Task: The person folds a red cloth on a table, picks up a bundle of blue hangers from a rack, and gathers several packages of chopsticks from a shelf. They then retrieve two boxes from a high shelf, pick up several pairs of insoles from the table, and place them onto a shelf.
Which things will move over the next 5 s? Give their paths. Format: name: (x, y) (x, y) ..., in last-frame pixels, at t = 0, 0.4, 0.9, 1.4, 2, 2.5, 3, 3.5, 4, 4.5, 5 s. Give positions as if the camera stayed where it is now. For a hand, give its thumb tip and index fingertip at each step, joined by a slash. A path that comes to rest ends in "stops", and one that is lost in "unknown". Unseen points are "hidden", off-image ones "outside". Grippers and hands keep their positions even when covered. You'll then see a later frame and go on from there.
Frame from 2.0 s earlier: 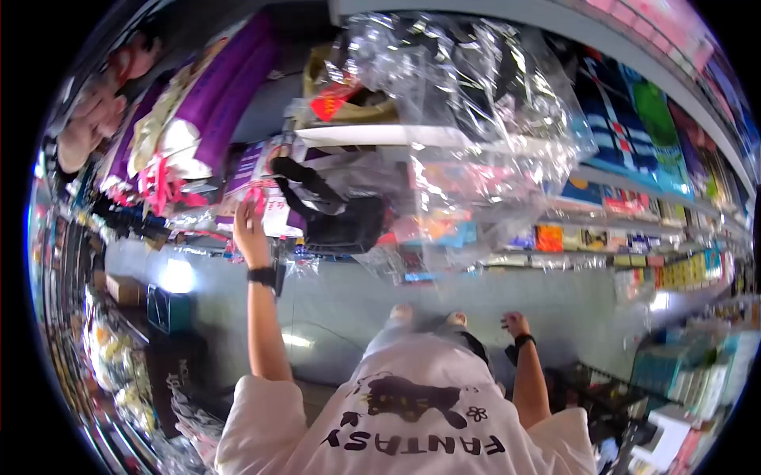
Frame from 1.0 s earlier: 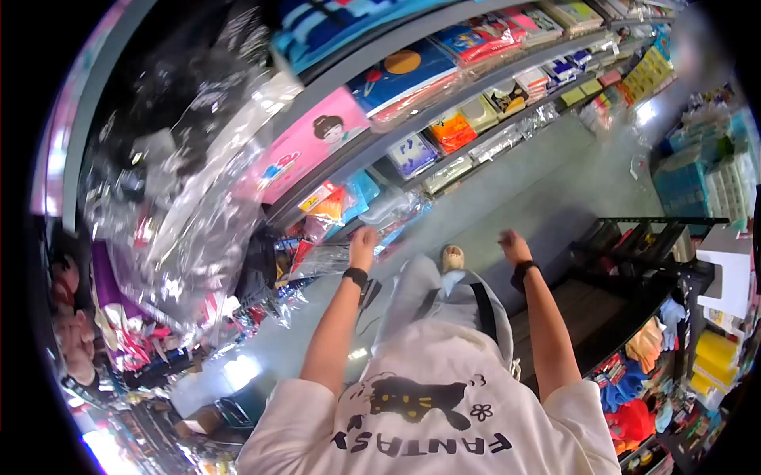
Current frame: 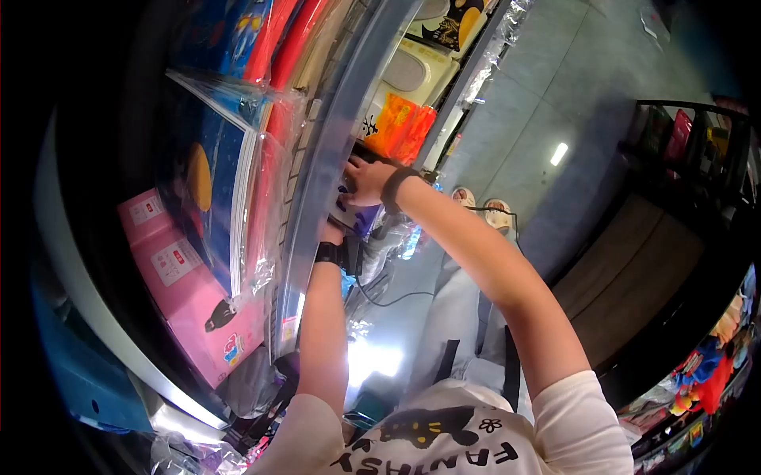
stack of packaged grey insoles: (411, 74) (411, 74) (411, 74) (416, 65) (412, 71) (407, 71) (411, 68) (468, 114) (494, 124) (551, 185) (583, 205)
second stack of packaged grey insoles: (449, 21) (449, 21) (449, 21) (449, 21) (449, 21) (449, 21) (449, 21) (449, 21) (449, 21) (444, 17) (431, 21)
left hand: (330, 196)/(333, 180) (309, 223)/(314, 212) (418, 232)/(410, 209) (413, 111)/(387, 85) (400, 129)/(370, 102) (407, 122)/(372, 102) (412, 122)/(390, 113) (384, 118)/(374, 107) (376, 73)/(373, 76) (409, 13)/(417, 34) (412, 15)/(424, 24)
right hand: (344, 200)/(341, 162) (380, 160)/(380, 129) (412, 145)/(402, 120) (413, 94)/(441, 81) (394, 96)/(437, 89) (397, 86)/(416, 91) (403, 75)/(418, 80) (525, 172)/(536, 156) (554, 188)/(563, 165) (597, 262)/(604, 243) (596, 286)/(604, 275)

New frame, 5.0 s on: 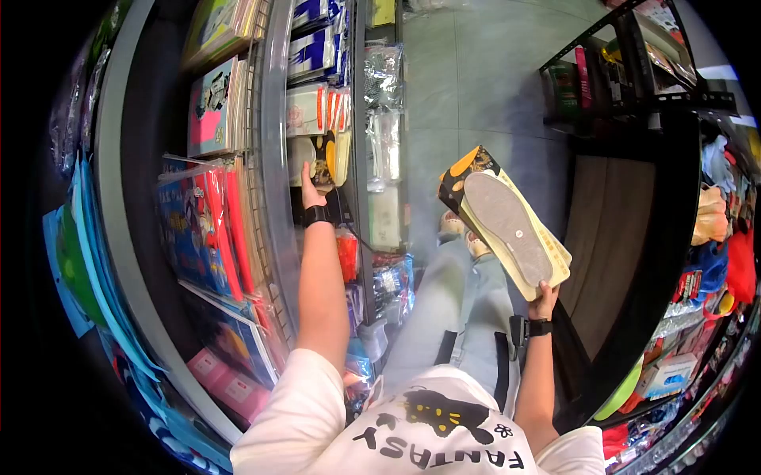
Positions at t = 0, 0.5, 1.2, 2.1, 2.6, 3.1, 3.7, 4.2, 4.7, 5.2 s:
stack of packaged grey insoles: (504, 223) (525, 243) (585, 313) (644, 372) (651, 374) stops
second stack of packaged grey insoles: (317, 160) (328, 207) (395, 282) (671, 342) (659, 344) stops
grey insoles in yellow packaging: hidden hidden hidden hidden hidden (320, 157) (320, 157) (320, 157) (325, 156) (330, 192)
left hand: (304, 164)/(317, 160) (317, 213)/(335, 206) (398, 300)/(414, 279) (642, 397)/(647, 376) (634, 378)/(628, 362) (428, 297)/(427, 298) (339, 193)/(343, 190) (329, 165)/(333, 167) (329, 164)/(332, 169) (357, 208)/(355, 209)
right hand: (542, 283)/(553, 267) (554, 314)/(565, 296) (596, 383)/(609, 364) (618, 414)/(621, 403) (604, 425)/(603, 420) (561, 369)/(560, 363) (552, 327)/(551, 323) (541, 293)/(539, 292) (538, 267)/(535, 266) (547, 278)/(543, 274)

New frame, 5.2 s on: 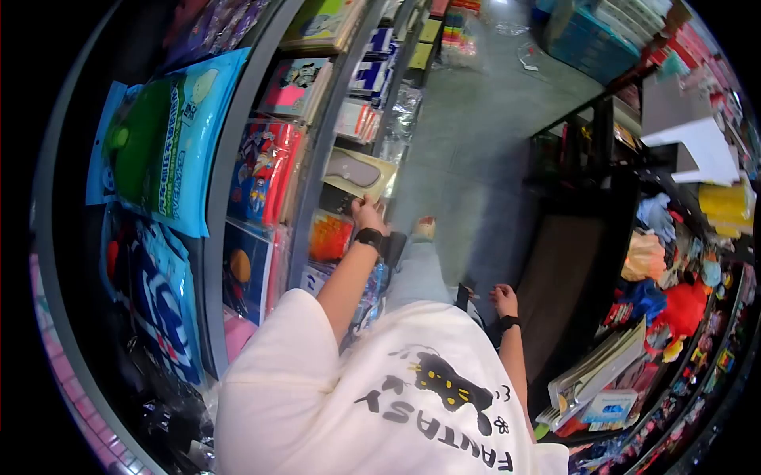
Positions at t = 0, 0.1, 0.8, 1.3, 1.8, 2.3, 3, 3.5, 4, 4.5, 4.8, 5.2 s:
grey insoles in yellow packaging: (357, 173) (375, 184) (618, 400) (592, 409) (595, 404) (631, 322) (651, 266) (652, 272) (662, 280) (654, 284) (651, 280) (663, 278)
left hand: (368, 194)/(365, 195) (391, 207)/(388, 207) (572, 392)/(573, 391) (557, 392)/(556, 386) (566, 382)/(569, 374) (598, 302)/(601, 292) (622, 238)/(625, 236) (626, 250)/(624, 250) (646, 251)/(636, 259) (635, 272)/(634, 263) (633, 265)/(629, 259) (642, 256)/(633, 256)
right hand: (497, 286)/(494, 284) (499, 292)/(497, 289) (556, 420)/(558, 416) (561, 427)/(568, 426) (566, 418)/(569, 415) (600, 451)/(604, 446) (662, 314)/(667, 317) (600, 374)/(611, 378) (653, 378)/(663, 372) (617, 343)/(635, 352) (614, 349)/(629, 367) (646, 304)/(653, 323)

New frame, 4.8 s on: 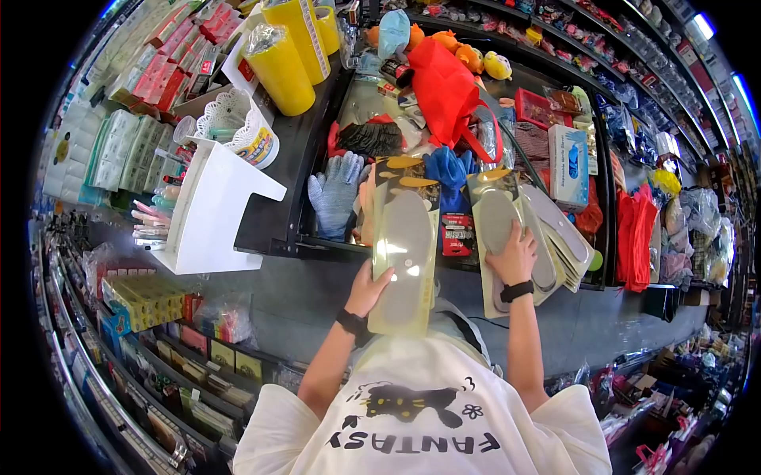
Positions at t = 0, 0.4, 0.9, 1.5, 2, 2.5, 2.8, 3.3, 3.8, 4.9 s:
grey insoles in yellow packaging: (403, 247) (397, 235) (394, 235) (401, 171) (379, 193) (340, 207) (289, 348) (410, 441) (388, 465) (383, 449)
left hand: (391, 270)/(388, 262) (379, 253)/(383, 251) (395, 264)/(379, 250) (377, 240)/(353, 215) (377, 220)/(351, 194) (355, 238)/(336, 219) (311, 356)/(293, 353) (414, 449)/(409, 442) (406, 454)/(404, 447) (426, 454)/(424, 448)
right hand: (494, 254)/(518, 222) (435, 240)/(461, 208) (504, 244)/(533, 216) (397, 225)/(406, 187) (390, 225)/(404, 194) (391, 232)/(390, 192) (387, 305)/(364, 284) (418, 407)/(405, 399) (390, 447)/(386, 439) (375, 451)/(366, 448)

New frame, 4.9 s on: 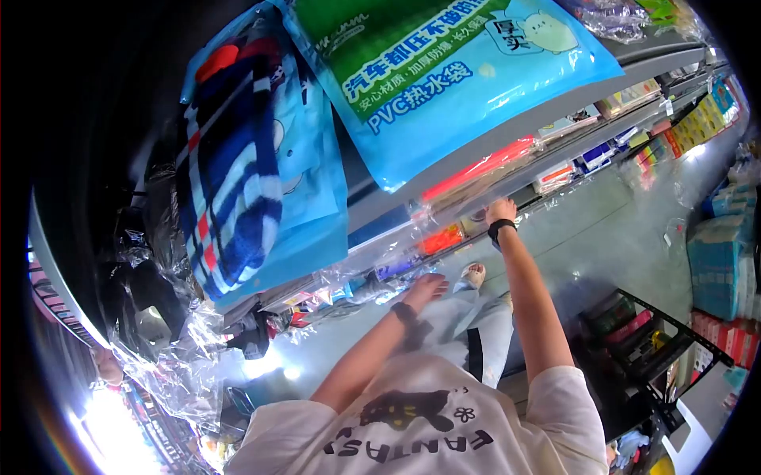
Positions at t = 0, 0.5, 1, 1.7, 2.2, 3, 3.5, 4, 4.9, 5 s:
left hand: (440, 277)/(445, 278) (434, 279)/(439, 282) (431, 278)/(435, 281) (503, 295)/(503, 297) (580, 454)/(578, 451) outside outside outside stops
right hand: (483, 206)/(494, 201) (479, 196)/(479, 192) (475, 212)/(487, 202) (520, 352)/(522, 347) outside outside outside outside outside outside

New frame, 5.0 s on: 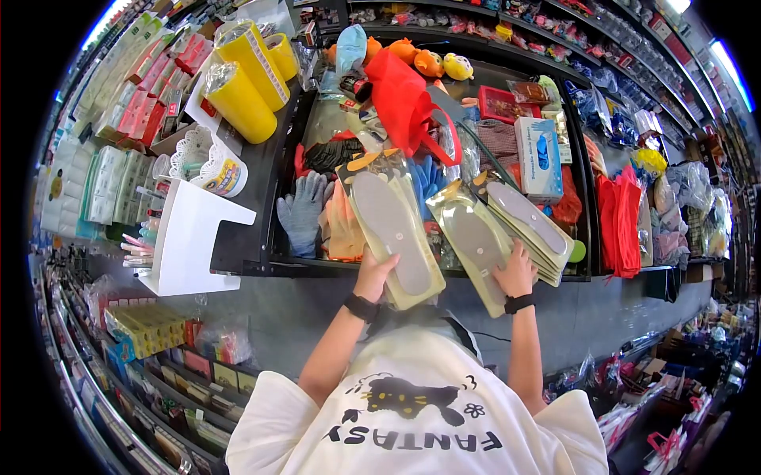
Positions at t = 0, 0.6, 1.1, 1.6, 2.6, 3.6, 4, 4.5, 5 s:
second stack of packaged grey insoles: (389, 228) (389, 228) (396, 238) (392, 238) (391, 236) (502, 190) (498, 218) (495, 228) (489, 232)
left hand: (398, 258)/(387, 237) (398, 258)/(387, 239) (395, 253)/(387, 239) (389, 252)/(384, 240) (389, 253)/(383, 241) (462, 238)/(448, 205) (483, 255)/(465, 207) (482, 253)/(464, 217) (477, 259)/(466, 232)
right hand: (490, 272)/(513, 241) (457, 267)/(485, 230) (486, 277)/(512, 237) (489, 293)/(509, 247) (487, 293)/(503, 256) (482, 241)/(486, 224) (481, 253)/(492, 225) (481, 259)/(488, 239) (485, 266)/(490, 244)

